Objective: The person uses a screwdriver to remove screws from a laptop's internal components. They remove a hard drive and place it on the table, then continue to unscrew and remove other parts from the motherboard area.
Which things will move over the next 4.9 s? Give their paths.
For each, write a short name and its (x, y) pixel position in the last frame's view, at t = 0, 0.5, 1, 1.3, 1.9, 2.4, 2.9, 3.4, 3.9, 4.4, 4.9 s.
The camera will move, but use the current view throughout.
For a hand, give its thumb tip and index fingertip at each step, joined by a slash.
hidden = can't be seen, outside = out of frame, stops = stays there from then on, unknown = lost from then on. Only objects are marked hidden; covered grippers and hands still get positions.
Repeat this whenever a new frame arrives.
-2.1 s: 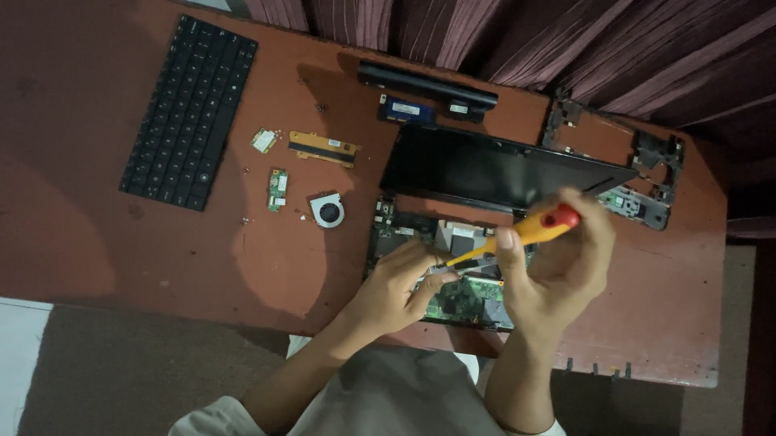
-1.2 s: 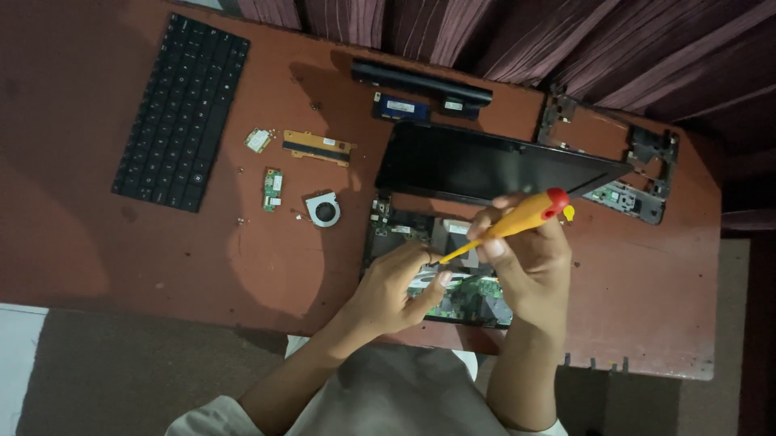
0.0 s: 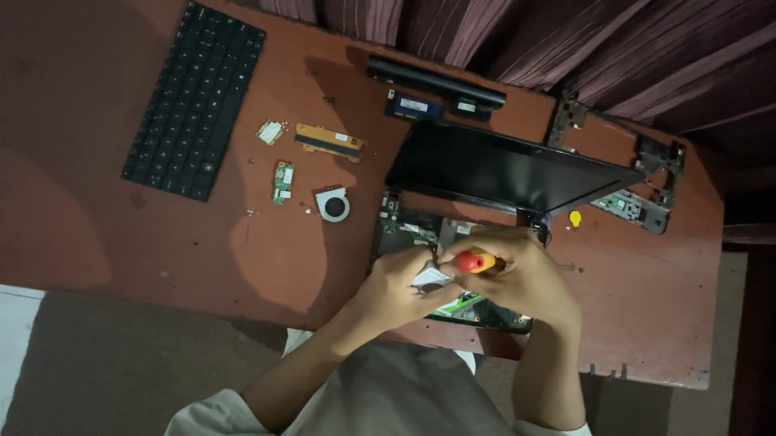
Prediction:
yellow screwdriver with red cap: (477, 262) (460, 245) (300, 204) (249, 213) (268, 187) (625, 286) (599, 278) (505, 253) (606, 268) (598, 291) (598, 291)
laptop hard drive: (441, 286) (439, 285) (437, 278) (439, 278) (434, 279) (454, 282) (459, 287) (442, 262) (449, 263) (463, 268) (463, 268)
drive caddy with yellow tab: hidden hidden hidden hidden hidden (450, 282) (453, 289) hidden hidden hidden (395, 259)
left hand: (467, 271)/(435, 281) (463, 274)/(428, 278) (452, 282)/(437, 258) (457, 282)/(449, 255) (449, 289)/(448, 276) (465, 291)/(426, 283) (482, 286)/(448, 288) (440, 249)/(425, 244) (445, 251)/(431, 245) (449, 262)/(446, 247) (371, 240)/(370, 248)
right hand: (450, 272)/(437, 260) (452, 277)/(435, 257) (304, 230)/(294, 213) (259, 220)/(249, 209) (278, 199)/(249, 181) (575, 285)/(596, 276) (609, 286)/(573, 271) (491, 276)/(490, 280) (598, 282)/(610, 268) (478, 279)/(489, 261) (485, 275)/(486, 269)

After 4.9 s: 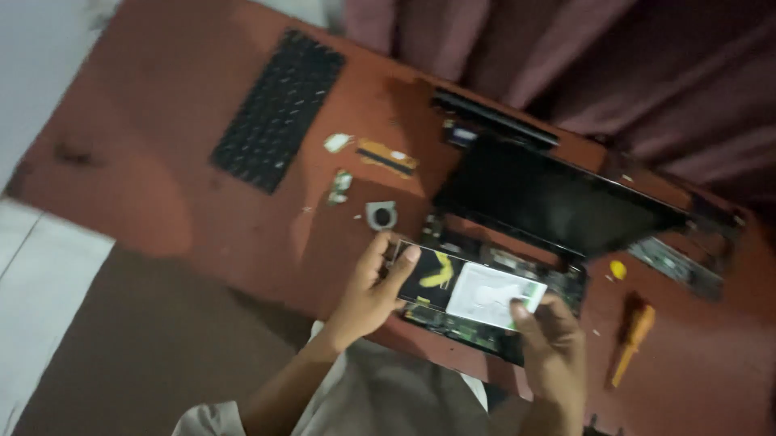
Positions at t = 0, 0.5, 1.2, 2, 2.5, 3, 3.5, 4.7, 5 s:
yellow screwdriver with red cap: (633, 340) (633, 340) (633, 340) (633, 340) (633, 340) (633, 340) (639, 337) (606, 328) (671, 371)
laptop hard drive: (495, 297) (442, 272) (399, 274) (329, 276) (312, 268) (298, 268) (308, 258) stops
drive caddy with yellow tab: (430, 276) (257, 254) (226, 236) (247, 234) stops
left hand: (413, 252)/(409, 261) (221, 249)/(217, 229) (203, 248)/(180, 224) (274, 305)/(273, 254) (282, 300)/(281, 274) (263, 307)/(283, 292) (453, 316)/(456, 282) (444, 287)/(450, 274) (431, 292)/(447, 283)
right hand: (516, 307)/(518, 301) (452, 273)/(451, 258) (400, 273)/(405, 246) (335, 280)/(332, 285) (315, 303)/(304, 286) (326, 306)/(307, 297) (612, 338)/(652, 334) (600, 327)/(616, 312) (658, 356)/(673, 348)

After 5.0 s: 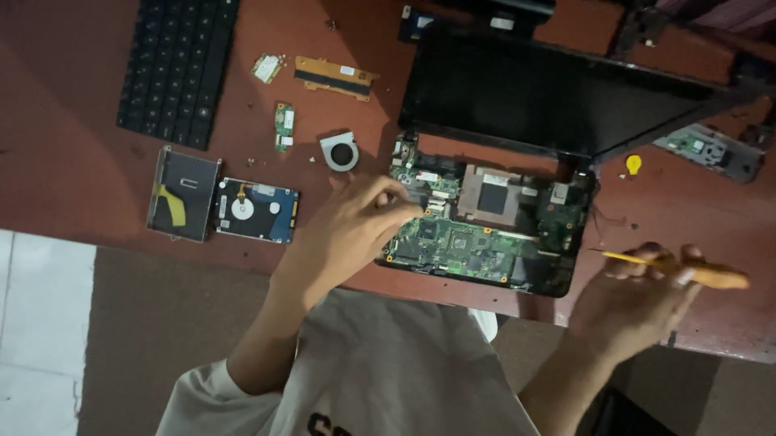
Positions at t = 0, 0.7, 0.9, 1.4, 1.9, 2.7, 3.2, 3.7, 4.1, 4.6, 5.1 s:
yellow screwdriver with red cap: (686, 270) (673, 278) (696, 297) (675, 293) (637, 300) (620, 302) (580, 319) (594, 316) (579, 316) (591, 319) (595, 323)
left hand: (400, 226)/(417, 212) (391, 213)/(408, 214) (418, 212)/(421, 198) (443, 249)/(466, 248) (510, 287)/(506, 287) (518, 278)/(502, 285) (508, 289)/(501, 279) (509, 287)/(489, 288) (518, 290)/(499, 280) (512, 285)/(498, 279) (521, 290)/(501, 278)
right hand: (672, 255)/(691, 243) (656, 269)/(667, 261) (676, 292)/(685, 287) (613, 294)/(625, 277) (585, 310)/(591, 291) (584, 316)/(600, 293) (539, 314)/(564, 310) (563, 329)/(585, 329) (568, 350)/(612, 326) (558, 336)/(584, 318) (552, 330)/(608, 331)

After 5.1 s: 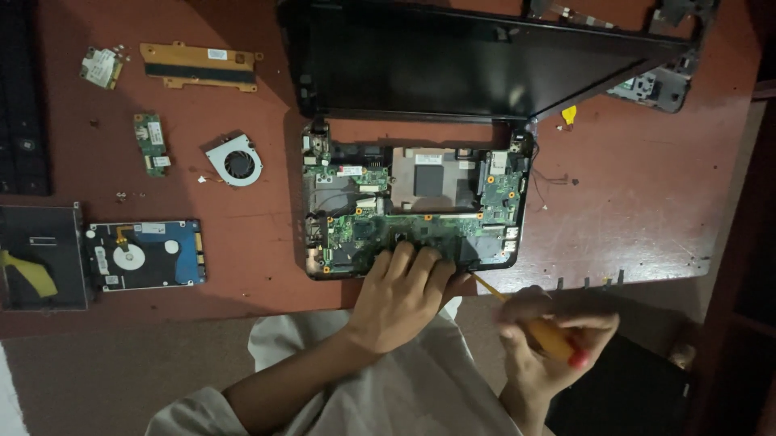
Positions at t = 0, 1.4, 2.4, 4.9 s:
yellow screwdriver with red cap: (543, 332) (550, 315) (559, 314) (557, 260)
left hand: (469, 277)/(446, 267) (448, 266)/(433, 276) (443, 268)/(446, 264) (419, 295)/(426, 273)
right hand: (504, 321)/(559, 312) (519, 316)/(566, 292) (531, 305)/(545, 287) (559, 261)/(561, 248)

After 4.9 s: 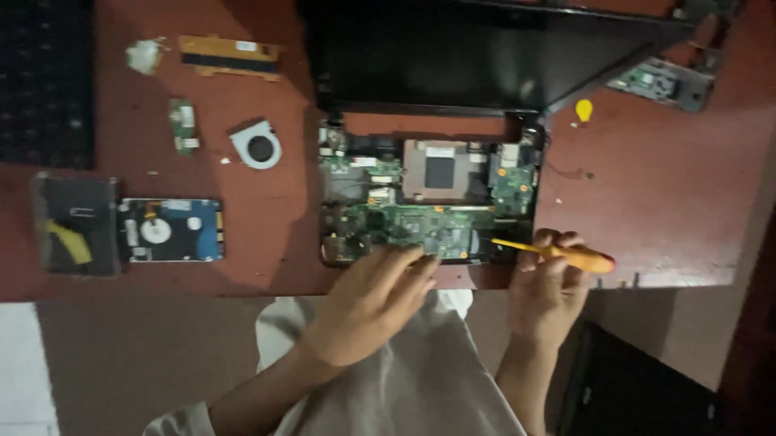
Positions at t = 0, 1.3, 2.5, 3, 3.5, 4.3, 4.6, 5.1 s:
yellow screwdriver with red cap: (564, 254) (530, 250) (521, 250) (513, 249) (517, 249) (520, 260) (524, 252) (527, 251)
left hand: (423, 279)/(431, 257) (474, 263)/(468, 261) (478, 263)/(477, 257) (482, 260)/(471, 261) (469, 264)/(469, 261) (459, 269)/(471, 266) (337, 252)/(340, 268) (269, 231)/(261, 226)
right hand: (565, 256)/(568, 243) (489, 258)/(490, 246) (492, 262)/(504, 263) (500, 266)/(507, 259) (498, 265)/(505, 262) (502, 265)/(504, 253) (501, 257)/(506, 252) (503, 258)/(505, 251)

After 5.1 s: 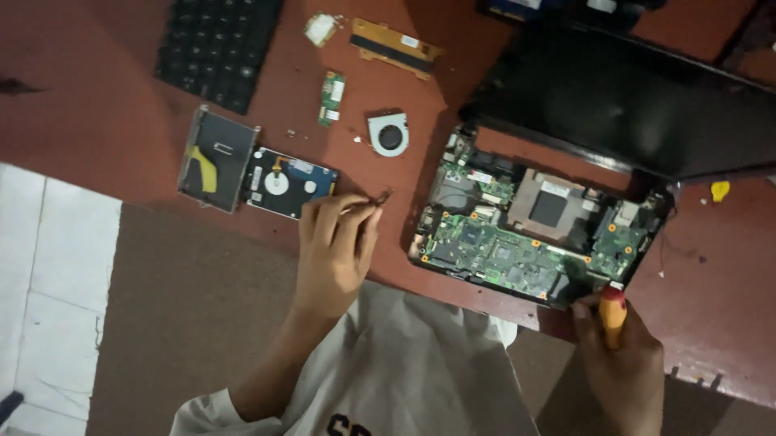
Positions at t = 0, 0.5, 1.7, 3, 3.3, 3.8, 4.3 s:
yellow screwdriver with red cap: (612, 315) (611, 317) (545, 312) (503, 328) (492, 335) (488, 343) (495, 330)
left hand: (378, 216)/(374, 209) (388, 215)/(381, 211) (451, 276)/(443, 266) (434, 279)/(425, 277) (442, 280)/(415, 284) (447, 280)/(424, 277) (449, 282)/(423, 280)
right hand: (583, 313)/(586, 307) (580, 313)/(585, 307) (508, 308)/(523, 294) (474, 309)/(489, 306) (470, 331)/(480, 311) (457, 339)/(485, 346) (482, 327)/(485, 309)

